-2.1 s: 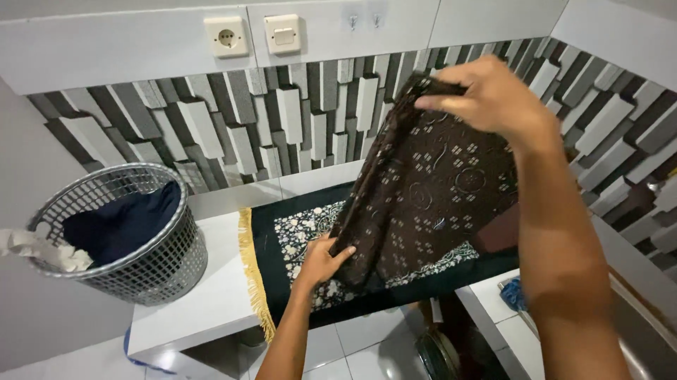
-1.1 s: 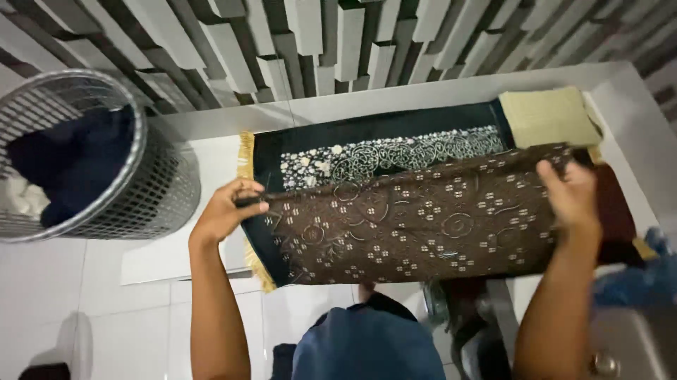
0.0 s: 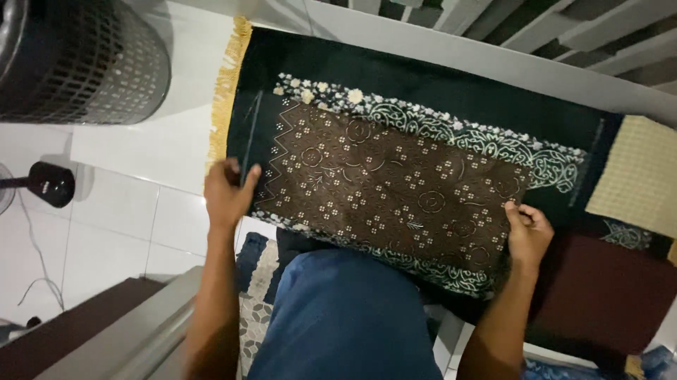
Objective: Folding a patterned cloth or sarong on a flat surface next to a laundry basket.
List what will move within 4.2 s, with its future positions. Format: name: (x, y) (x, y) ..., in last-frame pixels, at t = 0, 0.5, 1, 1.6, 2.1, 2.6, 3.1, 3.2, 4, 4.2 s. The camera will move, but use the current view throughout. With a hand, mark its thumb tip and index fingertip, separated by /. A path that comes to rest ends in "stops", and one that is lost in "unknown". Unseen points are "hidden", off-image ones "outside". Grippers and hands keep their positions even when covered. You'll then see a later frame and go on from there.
brown patterned sarong: (383, 182) (382, 183) (376, 185) (375, 190) (372, 199) (382, 201) (391, 195) (393, 194) (381, 189) (380, 192)
left hand: (257, 169)/(236, 170) (217, 188)/(229, 194) (236, 192)/(233, 188) (242, 212)/(231, 184) (239, 208)/(237, 201) (332, 226)/(335, 205) (300, 153)/(291, 123) (349, 178)/(342, 149) (303, 191)/(285, 162) (299, 206)/(275, 179)
right hand: (508, 205)/(515, 208) (510, 205)/(515, 208) (497, 227)/(509, 221) (499, 234)/(508, 231) (489, 282)/(492, 286) (434, 247)/(432, 236) (504, 194)/(533, 180) (442, 191)/(457, 172) (377, 168)/(379, 160) (280, 175)/(271, 164)

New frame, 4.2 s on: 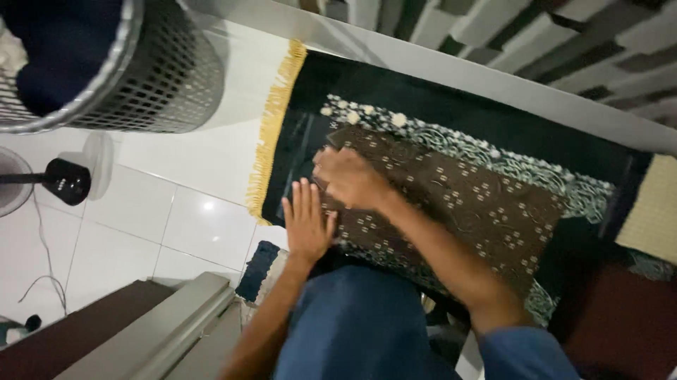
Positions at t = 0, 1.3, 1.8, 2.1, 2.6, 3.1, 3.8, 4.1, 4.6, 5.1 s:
brown patterned sarong: (421, 206) (422, 206) (410, 209) (416, 208) (422, 208) (421, 209) (420, 206) (414, 201) (422, 196) (438, 211)
left hand: (334, 214)/(312, 185) (325, 187)/(319, 157) (323, 190)/(314, 149) (320, 187)/(323, 158) (320, 188)/(323, 161) (318, 188)/(319, 149) (321, 184)/(314, 147) (311, 157)/(301, 145) (345, 180)/(346, 159) (367, 178)/(367, 148)
right hand: (325, 183)/(316, 171) (340, 137)/(340, 126) (359, 176)/(354, 173) (334, 153)/(336, 128) (345, 141)/(342, 132) (338, 154)/(333, 137) (346, 155)/(343, 152) (364, 156)/(348, 141) (354, 148)/(351, 131) (393, 182)/(411, 160)

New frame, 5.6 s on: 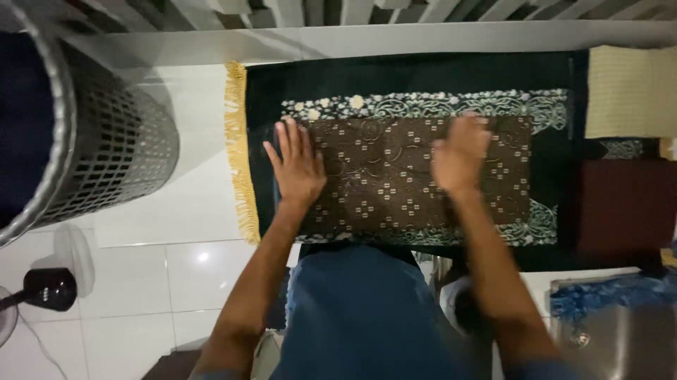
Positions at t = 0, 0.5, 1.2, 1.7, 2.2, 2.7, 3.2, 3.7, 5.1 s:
brown patterned sarong: (400, 174) (390, 181) (405, 175) (403, 172) (407, 164) (414, 163) (412, 162) (415, 165) (408, 162)
left hand: (320, 155)/(304, 128) (344, 180)/(333, 148) (319, 224)/(314, 190) (305, 132)/(306, 112) (304, 129)/(296, 117) (306, 130)/(296, 117) (313, 135)/(299, 117) (332, 153)/(323, 143) (308, 156)/(285, 137)
right hand: (439, 143)/(463, 117) (482, 198)/(499, 175) (489, 198)/(513, 173) (468, 155)/(467, 125) (445, 162)/(449, 139) (380, 211)/(374, 197) (379, 209)/(373, 195) (376, 203)/(374, 194) (333, 162)/(321, 136)

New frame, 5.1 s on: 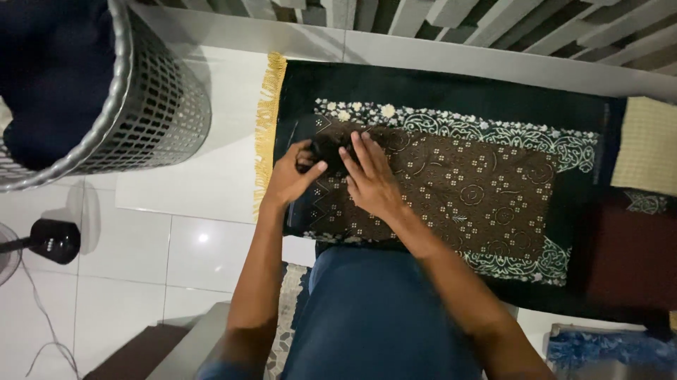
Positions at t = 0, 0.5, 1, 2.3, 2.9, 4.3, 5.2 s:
brown patterned sarong: (421, 192) (423, 194) (422, 196) (420, 192) (430, 183) (415, 189) (469, 160)
left hand: (324, 166)/(307, 143) (329, 127)/(321, 117) (318, 131)/(304, 112) (305, 223)/(292, 207) (320, 226)/(302, 195) (347, 136)/(350, 102) (305, 158)/(304, 143)
right hand: (347, 177)/(341, 149) (352, 209)/(349, 183) (355, 195)/(354, 167) (320, 161)/(310, 129) (431, 224)/(445, 192) (524, 165)/(535, 143) (630, 194)/(640, 190)

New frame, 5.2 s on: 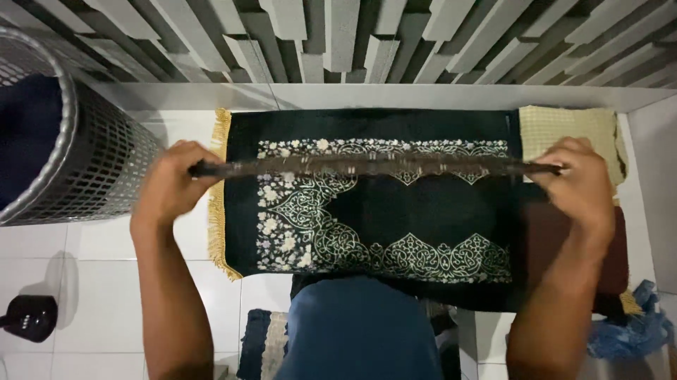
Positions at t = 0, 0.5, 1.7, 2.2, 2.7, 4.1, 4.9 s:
brown patterned sarong: (370, 165) (352, 183) (354, 178) (356, 178) (356, 176) (349, 186) (348, 183)
left hand: (224, 180)/(220, 166) (241, 230)/(232, 222) (251, 220)/(242, 222) (249, 223)/(243, 227) (252, 231)/(238, 227) (268, 190)/(256, 163) (256, 174)/(240, 147)
right hand: (521, 178)/(526, 172) (477, 221)/(484, 213) (471, 214)/(478, 210) (471, 211)/(479, 206) (480, 208)/(485, 206) (442, 169)/(456, 150) (410, 163)/(427, 141)

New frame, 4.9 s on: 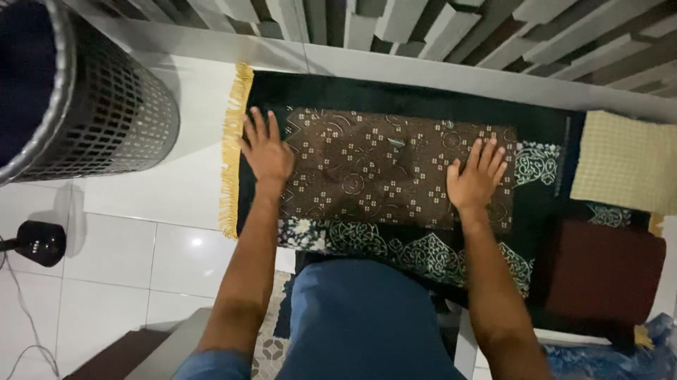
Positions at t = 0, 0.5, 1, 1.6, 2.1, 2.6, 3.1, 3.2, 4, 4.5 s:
brown patterned sarong: (381, 169) (384, 176) (372, 173) (388, 181) (427, 177) (432, 169) (434, 173) (434, 173) (429, 179) (428, 174)
left hand: (285, 143)/(272, 111) (301, 156)/(285, 134) (280, 185)/(248, 158) (321, 192)/(298, 142) (409, 219)/(399, 175) (369, 133)/(358, 115) (371, 105)/(362, 95) (376, 110)/(367, 99) (377, 107)/(368, 108) (366, 108)/(358, 89)
right hand: (453, 159)/(479, 137) (331, 181)/(346, 156) (326, 131)/(344, 108) (350, 216)/(350, 203) (444, 168)/(424, 165) (412, 183)/(414, 171) (407, 184)/(407, 169) (409, 184)/(410, 165) (408, 190)/(414, 164) (406, 182)/(410, 169)

